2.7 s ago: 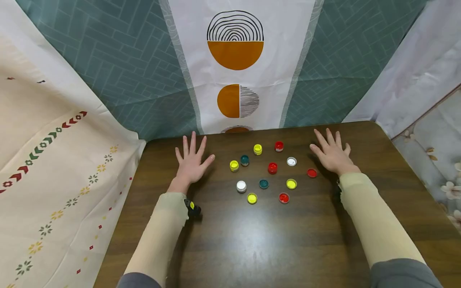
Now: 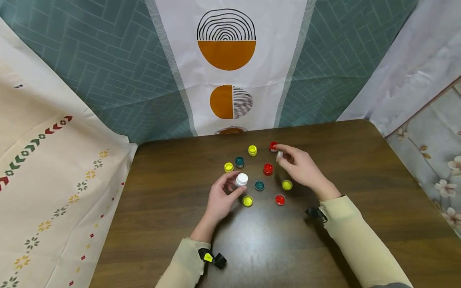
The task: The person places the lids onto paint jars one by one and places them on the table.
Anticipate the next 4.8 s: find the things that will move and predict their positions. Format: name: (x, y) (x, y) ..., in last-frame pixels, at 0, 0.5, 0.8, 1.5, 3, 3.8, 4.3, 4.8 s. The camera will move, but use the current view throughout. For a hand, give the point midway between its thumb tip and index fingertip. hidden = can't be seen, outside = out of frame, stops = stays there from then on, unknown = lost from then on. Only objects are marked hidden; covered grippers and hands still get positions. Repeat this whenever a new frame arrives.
white paint jar: (241, 180) (244, 181) (244, 181) (244, 185) (246, 189) (249, 192) stops
white jar lid: (279, 156) (254, 172) (254, 175) (250, 182) (251, 187) (255, 189) (251, 188) (254, 190)
left hand: (241, 181) (243, 182) (244, 183) (245, 186) (246, 189) (249, 194) (246, 191) (250, 195)
right hand: (275, 155) (251, 172) (249, 177) (248, 183) (251, 187) (252, 193) (249, 190) (251, 194)

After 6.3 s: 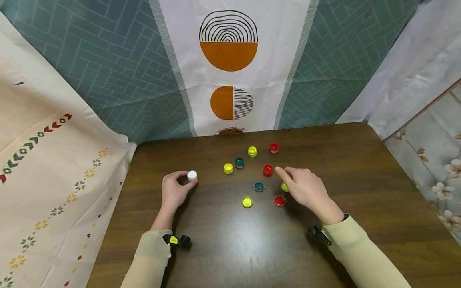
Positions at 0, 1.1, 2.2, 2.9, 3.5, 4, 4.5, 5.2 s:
yellow paint jar: (228, 169) (228, 169) (225, 167) (232, 177) (238, 180) (241, 184) stops
yellow jar lid: (247, 202) (247, 202) (247, 197) (257, 177) (250, 177) (248, 182) (247, 185) (249, 186)
left hand: (190, 177) (218, 169) (224, 167) (230, 178) (236, 183) (239, 187) (240, 189) (242, 191)
right hand: (277, 172) (252, 198) (239, 198) (251, 178) (247, 179) (247, 183) (246, 187) (248, 191)

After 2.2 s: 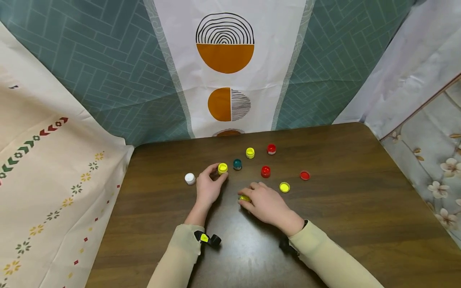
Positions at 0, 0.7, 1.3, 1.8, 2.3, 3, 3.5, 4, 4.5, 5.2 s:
yellow paint jar: (223, 169) (230, 178) (236, 182) (239, 186) (239, 188) (239, 189) (239, 189) (240, 191) (241, 191) (243, 194)
yellow jar lid: (245, 198) (255, 178) (248, 178) (246, 183) (245, 187) (247, 187) (245, 187) (247, 189) stops
left hand: (222, 168) (228, 179) (234, 184) (237, 188) (238, 190) (240, 192) (238, 190) (241, 193) (243, 193) (244, 197)
right hand: (237, 199) (249, 179) (245, 181) (245, 184) (244, 188) (246, 192) (242, 187) (246, 193) (251, 194) (247, 192)

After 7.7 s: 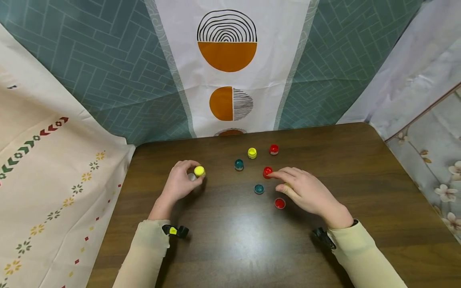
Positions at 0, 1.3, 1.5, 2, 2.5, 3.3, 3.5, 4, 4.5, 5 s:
dark green paint jar: (239, 165) (239, 165) (239, 165) (239, 165) (240, 165) (225, 182) (223, 183) (226, 186) stops
left hand: (200, 173) (209, 170) (225, 167) (239, 164) (239, 166) (226, 184) (223, 186) stops
right hand: (270, 182) (268, 185) (266, 184) (262, 187) (263, 187) (257, 190) (256, 189) (254, 193) (255, 193) (252, 185)

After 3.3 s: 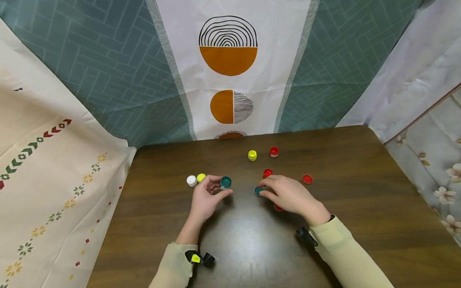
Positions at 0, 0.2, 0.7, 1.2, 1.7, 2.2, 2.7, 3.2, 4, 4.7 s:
dark green paint jar: (225, 183) (224, 184) (227, 187) (227, 187) (228, 187) (230, 188) (232, 189) (234, 193) stops
dark green jar lid: (259, 190) (258, 191) (256, 192) (256, 192) (257, 188) (251, 181) (248, 185) (240, 190) (241, 193) (242, 195)
left hand: (226, 186) (223, 188) (225, 190) (226, 189) (226, 189) (229, 191) (230, 192) (233, 196) stops
right hand: (257, 192) (256, 191) (254, 195) (255, 195) (252, 187) (245, 180) (242, 186) (237, 191) (238, 195) (239, 195)

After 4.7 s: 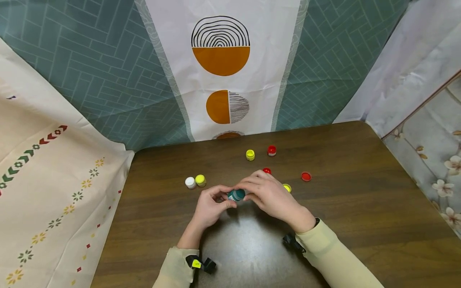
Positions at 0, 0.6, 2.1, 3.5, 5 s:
right hand: (237, 195) (237, 192) (243, 198) (242, 192) (239, 186)

